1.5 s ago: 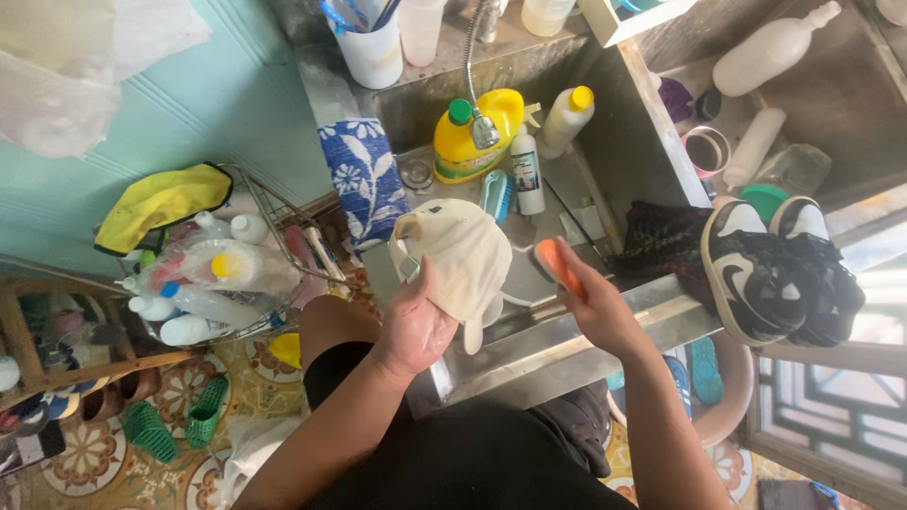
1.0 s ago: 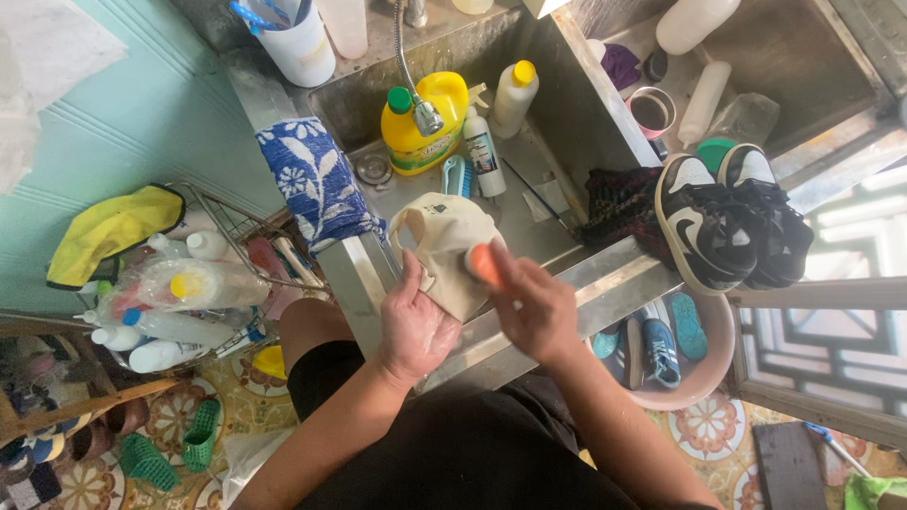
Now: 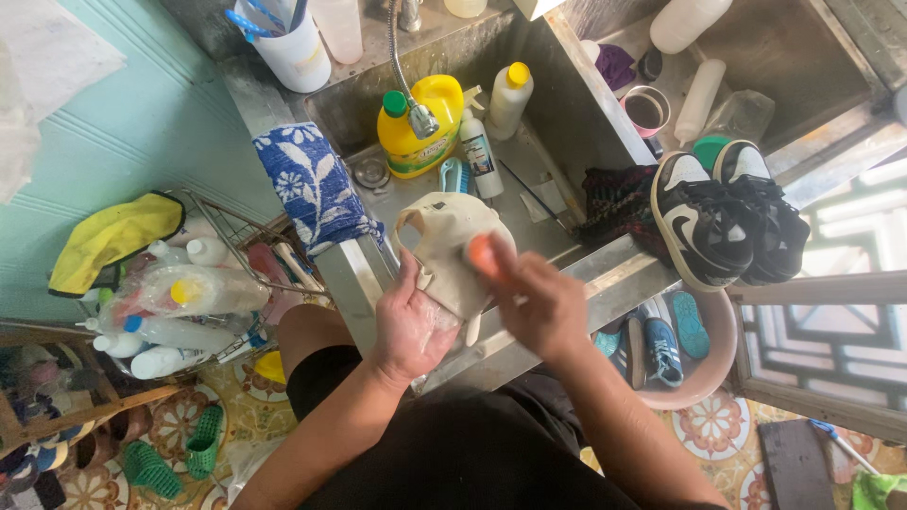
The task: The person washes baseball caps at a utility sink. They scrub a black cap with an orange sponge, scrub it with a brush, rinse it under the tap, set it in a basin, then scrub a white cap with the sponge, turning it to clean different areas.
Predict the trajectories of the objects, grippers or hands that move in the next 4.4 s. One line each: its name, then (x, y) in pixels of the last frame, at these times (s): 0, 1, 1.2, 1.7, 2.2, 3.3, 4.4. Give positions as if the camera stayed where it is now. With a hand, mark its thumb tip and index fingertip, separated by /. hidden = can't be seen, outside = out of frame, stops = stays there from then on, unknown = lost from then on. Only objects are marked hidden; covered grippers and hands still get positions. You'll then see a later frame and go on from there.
white baseball cap: (451, 252) (468, 247) (465, 237) (441, 243) (452, 259) (421, 264) (497, 306)
orange scrub brush: (486, 256) (521, 213) (462, 269) (492, 246) (503, 239) hidden (536, 266)
left hand: (403, 249)/(458, 236) (423, 243)/(474, 227) (421, 241)/(478, 236) (464, 292)/(479, 258) (466, 307)/(481, 248) (414, 287)/(416, 259) (507, 347)/(533, 291)
right hand: (484, 278)/(486, 232) (499, 252)/(507, 200) (487, 267)/(488, 213) (498, 269)/(497, 219) (491, 267)/(497, 217) (398, 286)/(384, 262) (538, 245)/(548, 262)

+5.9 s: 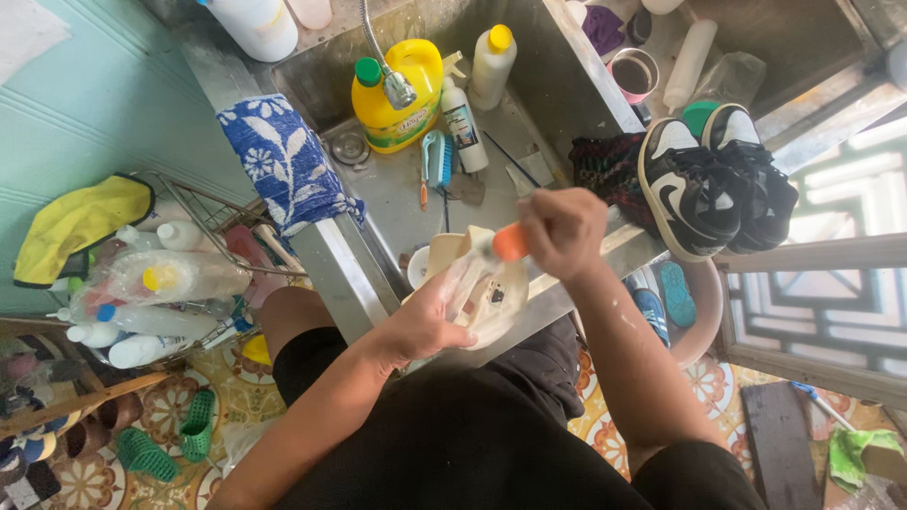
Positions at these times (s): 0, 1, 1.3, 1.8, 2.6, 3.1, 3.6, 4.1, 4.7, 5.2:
white baseball cap: (479, 286) (395, 222) (439, 243) (410, 224) (348, 229) (412, 252) (417, 255) (419, 255) (412, 256) (419, 264)
orange scrub brush: (512, 242) (498, 235) (488, 214) (474, 180) (464, 209) (456, 232) (462, 232) (457, 252) (447, 247) (445, 247)
left hand: (474, 339)/(496, 260) (346, 257)/(395, 215) (350, 273)/(438, 261) (375, 232)/(398, 209) (356, 244)/(373, 212) (385, 275)/(440, 242) (413, 275)/(439, 255) (429, 302)/(455, 281) (419, 315)/(445, 273) (438, 329)/(447, 329)
right hand: (515, 216)/(534, 238) (515, 212)/(468, 242) (475, 214)/(435, 217) (460, 197)/(452, 193) (451, 255)/(428, 236) (465, 257)/(459, 215) (464, 262)/(460, 221) (463, 271)/(461, 233) (463, 267)/(458, 223) (456, 275)/(447, 227)

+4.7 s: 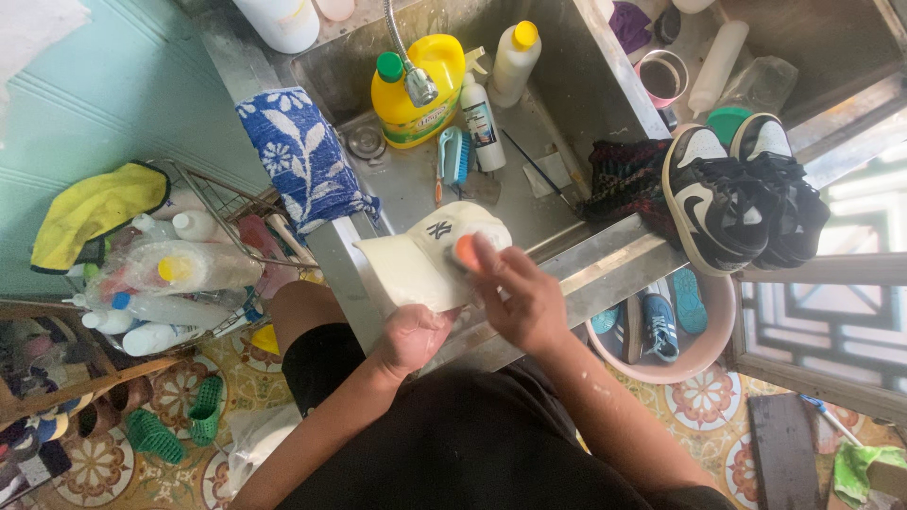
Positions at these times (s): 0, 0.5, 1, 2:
white baseball cap: (429, 258) (434, 264) (445, 279) (440, 265)
orange scrub brush: (468, 252) (466, 252) (518, 233) (496, 238)
left hand: (435, 319)/(462, 276) (450, 331)/(460, 332) (381, 282)/(462, 246) (404, 334)/(451, 248)
right hand: (482, 273)/(481, 229) (475, 281)/(470, 233) (517, 259)/(525, 216) (489, 273)/(487, 230)

